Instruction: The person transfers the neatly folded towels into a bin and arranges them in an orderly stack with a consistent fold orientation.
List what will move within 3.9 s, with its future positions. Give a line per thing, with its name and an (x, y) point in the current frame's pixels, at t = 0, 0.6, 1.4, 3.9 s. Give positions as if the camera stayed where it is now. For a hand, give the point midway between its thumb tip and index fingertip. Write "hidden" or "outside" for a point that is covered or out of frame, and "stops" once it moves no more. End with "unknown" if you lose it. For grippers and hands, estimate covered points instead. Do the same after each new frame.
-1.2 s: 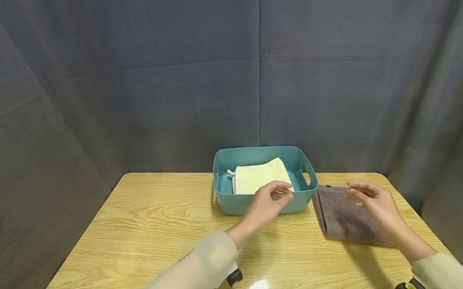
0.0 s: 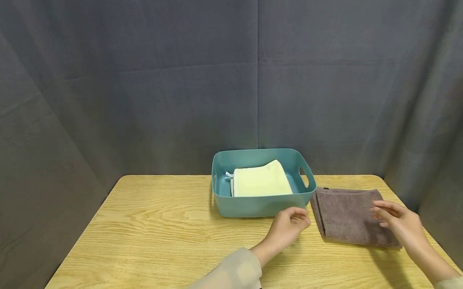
folded brown towel: (353, 216) (353, 216) (357, 216) (366, 223)
left hand: (307, 213) (314, 214) (316, 209) (330, 214)
right hand: (362, 201) (379, 203) (386, 203) (389, 210)

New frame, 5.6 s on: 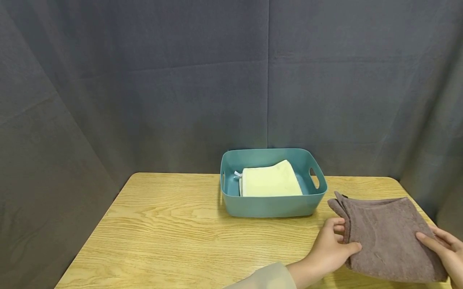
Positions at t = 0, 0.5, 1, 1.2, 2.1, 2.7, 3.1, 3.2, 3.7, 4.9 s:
folded brown towel: (388, 238) (386, 240) (377, 239) (373, 239) (346, 238) (325, 235) (313, 235) (309, 234) (299, 230) (283, 212)
left hand: (347, 227) (345, 229) (337, 228) (332, 228) (305, 229) (286, 224) (275, 223) (273, 222) (264, 219) (249, 203)

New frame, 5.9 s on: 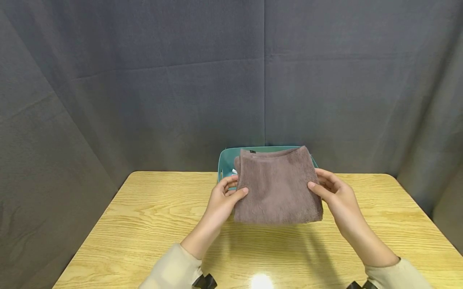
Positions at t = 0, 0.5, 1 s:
folded brown towel: (277, 187) (275, 178) hidden

